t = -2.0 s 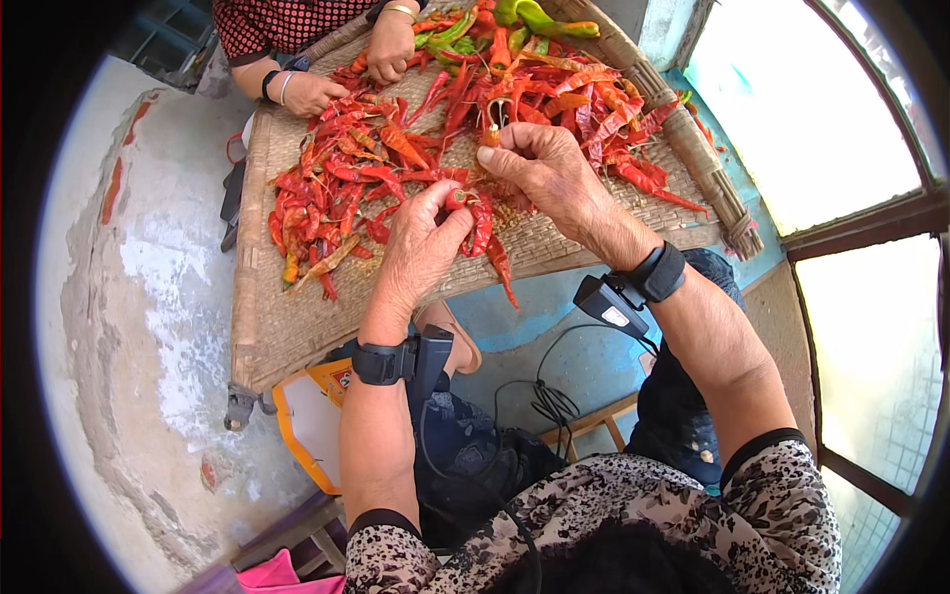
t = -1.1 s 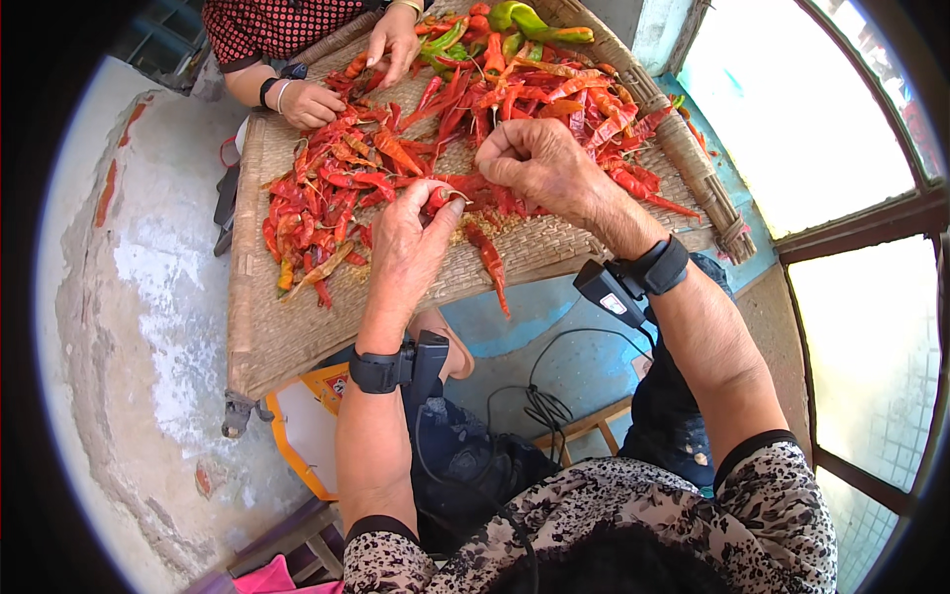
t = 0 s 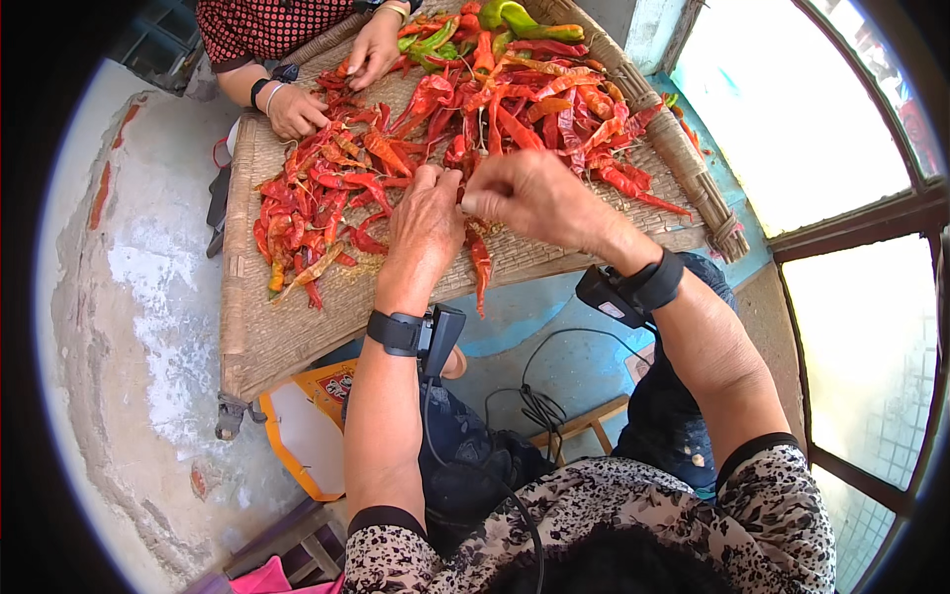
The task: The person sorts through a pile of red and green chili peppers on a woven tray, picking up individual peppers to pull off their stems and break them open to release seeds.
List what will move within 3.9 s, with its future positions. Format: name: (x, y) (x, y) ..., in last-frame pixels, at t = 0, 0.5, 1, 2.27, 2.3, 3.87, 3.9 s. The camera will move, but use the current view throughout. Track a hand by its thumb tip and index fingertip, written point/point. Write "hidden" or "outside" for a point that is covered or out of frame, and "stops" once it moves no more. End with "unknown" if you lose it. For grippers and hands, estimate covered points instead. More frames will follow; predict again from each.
tapered orange-red chili: (481, 264) (473, 239) (446, 171) hidden hidden hidden hidden
left hand: (451, 203)/(454, 173) (412, 163)/(406, 158) (416, 151)/(433, 146) (380, 192)/(389, 152) (381, 194)/(393, 153) (447, 202)/(463, 188) (452, 204)/(471, 191)
right hand: (465, 199)/(476, 188) (495, 232)/(494, 225) (466, 208)/(475, 193) (558, 130)/(562, 63) (557, 133)/(557, 65) (522, 145)/(536, 136) (511, 165)/(517, 147)

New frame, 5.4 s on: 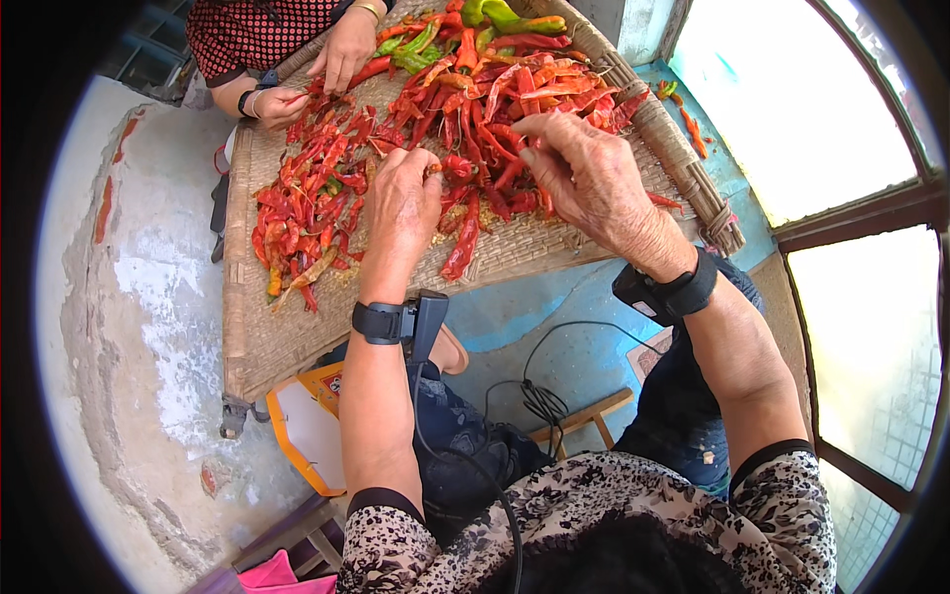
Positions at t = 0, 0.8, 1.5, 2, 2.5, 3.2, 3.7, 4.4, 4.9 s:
thin orange dried chili: (432, 171) (406, 168) (455, 156) hidden hidden hidden hidden hidden hidden
flat red chili: (463, 241) (463, 241) (463, 241) (463, 241) (463, 241) (463, 241) (446, 217) (422, 184) hidden
slender red chili: hidden hidden hidden (496, 201) (480, 166) hidden hidden hidden hidden
left hand: (433, 170)/(427, 158) (417, 153)/(422, 141) (475, 158)/(471, 134) (477, 208)/(466, 185) (468, 184)/(459, 180) (451, 197)/(442, 192) (450, 236)/(442, 233) (426, 198)/(417, 188) (394, 173)/(390, 159)
right hand: (530, 153)/(525, 128) (487, 173)/(501, 158) (498, 186)/(502, 154) (582, 115)/(592, 117) (555, 138)/(555, 96) (535, 120)/(538, 92) (504, 187)/(504, 170) (422, 209)/(440, 204) (489, 129)/(506, 134)

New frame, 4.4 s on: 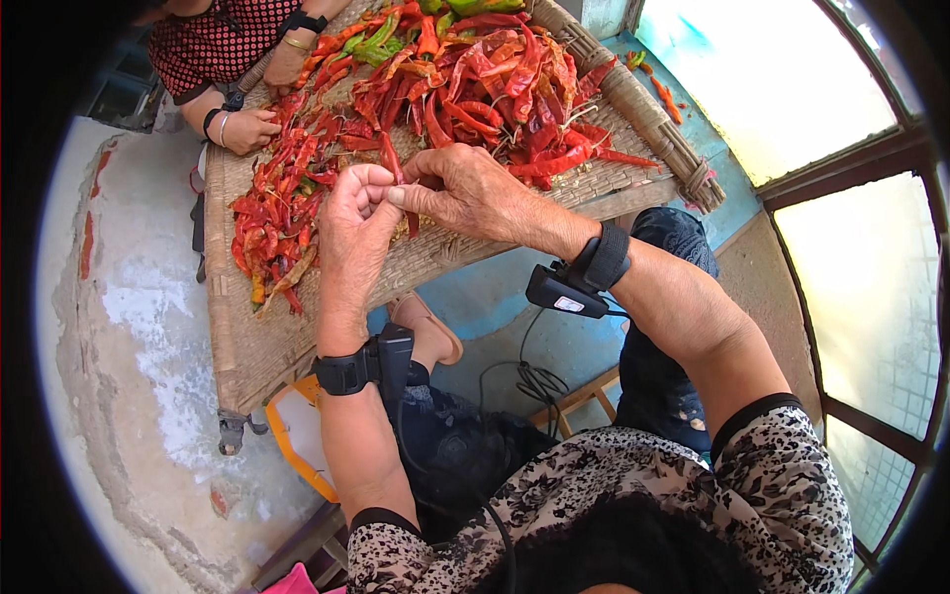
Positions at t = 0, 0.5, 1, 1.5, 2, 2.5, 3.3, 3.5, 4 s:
shriveled brown chili piece: hidden hidden hidden hidden (413, 182) (413, 182) (357, 176) (360, 198) (400, 192)
left hand: (401, 183)/(391, 174) (367, 162)/(362, 150) (421, 166)/(405, 144) (433, 211)/(428, 179) (363, 238)/(364, 218) (364, 237)/(364, 220) (352, 185)/(337, 170) (356, 198)/(345, 187) (395, 202)/(388, 184)
right hand: (397, 193)/(416, 188) (458, 106)/(476, 110) (495, 91)/(491, 55) (447, 182)/(425, 149) (483, 195)/(468, 183) (464, 216)/(447, 199) (459, 216)/(439, 196) (457, 218)/(439, 198) (419, 199)/(404, 176)

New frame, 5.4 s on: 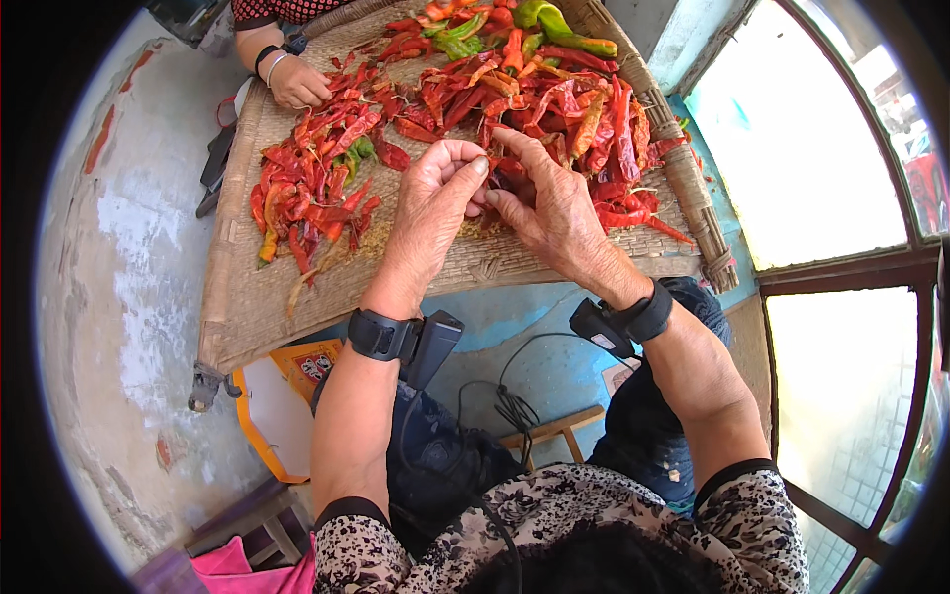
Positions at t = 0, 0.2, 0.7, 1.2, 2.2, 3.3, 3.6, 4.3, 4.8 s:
pale dried chili: (311, 243) (311, 243) (311, 243) (311, 243) (311, 243) (457, 291) (471, 236) (556, 133) (556, 133)
yellow-orange chili: (270, 238) (270, 238) (270, 238) (270, 238) (270, 238) (270, 238) (297, 210) (358, 155) (358, 183)
bright red chili: hidden hidden hidden (424, 161) (460, 160) hidden hidden hidden hidden
left hand: (482, 157)/(485, 154) (470, 160)/(471, 157) (367, 215)/(343, 188) (422, 170)/(408, 160) (463, 163)/(462, 156) (353, 168)/(332, 136) (318, 209)/(287, 178) (392, 201)/(396, 180) (347, 191)/(349, 169)
right hand: (498, 195)/(505, 129) (533, 157)/(534, 98) (514, 193)/(491, 179) (486, 215)/(480, 197) (496, 182)/(501, 149) (473, 283)/(454, 252) (481, 254)/(475, 232) (541, 173)/(517, 148) (476, 229)/(451, 223)

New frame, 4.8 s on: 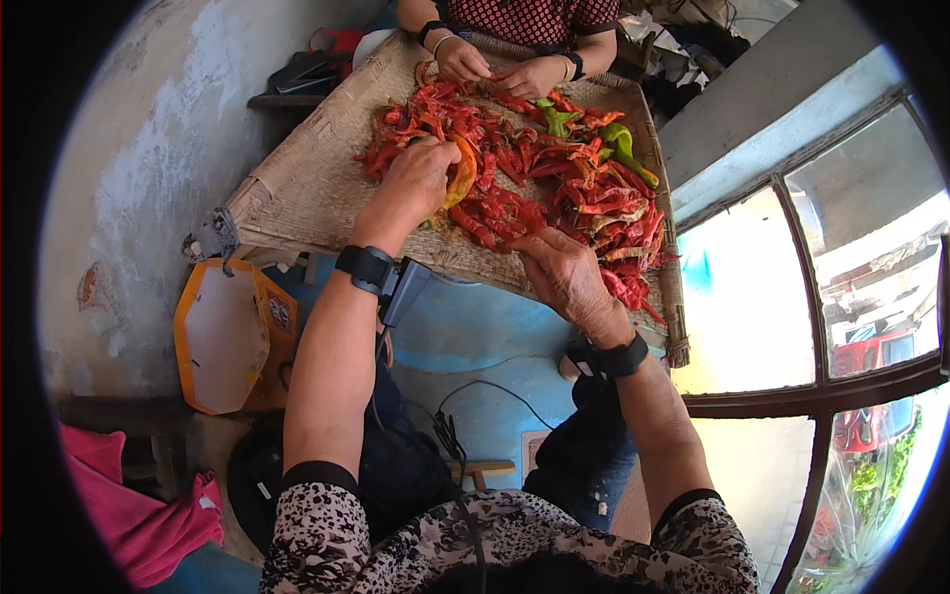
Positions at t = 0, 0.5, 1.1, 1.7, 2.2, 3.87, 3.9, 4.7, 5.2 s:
yellow-orange chili: (462, 171) (464, 150) (464, 150) (464, 150) (464, 150) (648, 182) (633, 192) stops
small orange-red chili: hidden (475, 155) (461, 144) (496, 202) (497, 201) hidden hidden hidden hidden
left hand: (440, 171)/(452, 156) (480, 161)/(485, 135) (470, 143)/(469, 125) (504, 176)/(511, 169) (503, 177)/(504, 174) (448, 177)/(454, 154) (458, 176)/(463, 154) (509, 185)/(506, 193) (494, 214)/(499, 180)
right hand: (532, 253)/(520, 239) (492, 196)/(501, 179) (555, 181)/(546, 181) (489, 215)/(492, 211) (498, 210)/(503, 213) (601, 189)/(605, 178) (584, 193)/(586, 181) (550, 181)/(536, 191) (633, 169)/(615, 166)

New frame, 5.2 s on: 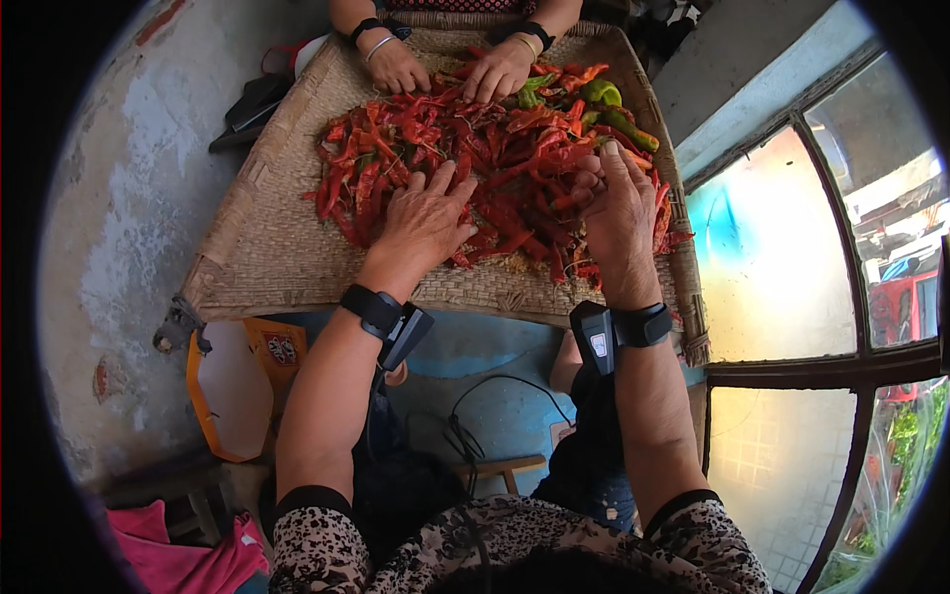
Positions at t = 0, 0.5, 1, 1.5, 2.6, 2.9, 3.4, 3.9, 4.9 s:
glossy red chili: hidden (392, 206) (456, 222) (460, 203) (447, 180) (455, 189) (470, 207) (466, 216) hidden
left hand: (465, 215)/(464, 175) (385, 213)/(391, 192) (455, 229)/(474, 204) (464, 211)/(473, 185) (441, 183)/(445, 167) (441, 183)/(447, 161) (474, 202)/(479, 184) (462, 191)/(469, 184) (437, 185)/(439, 171)
right hand: (616, 136)/(596, 133) (505, 201)/(505, 182) (494, 186)/(501, 166) (564, 169)/(583, 112) (491, 215)/(489, 201) (590, 150)/(602, 132) (497, 216)/(496, 201) (539, 176)/(555, 147) (552, 188)/(566, 152)

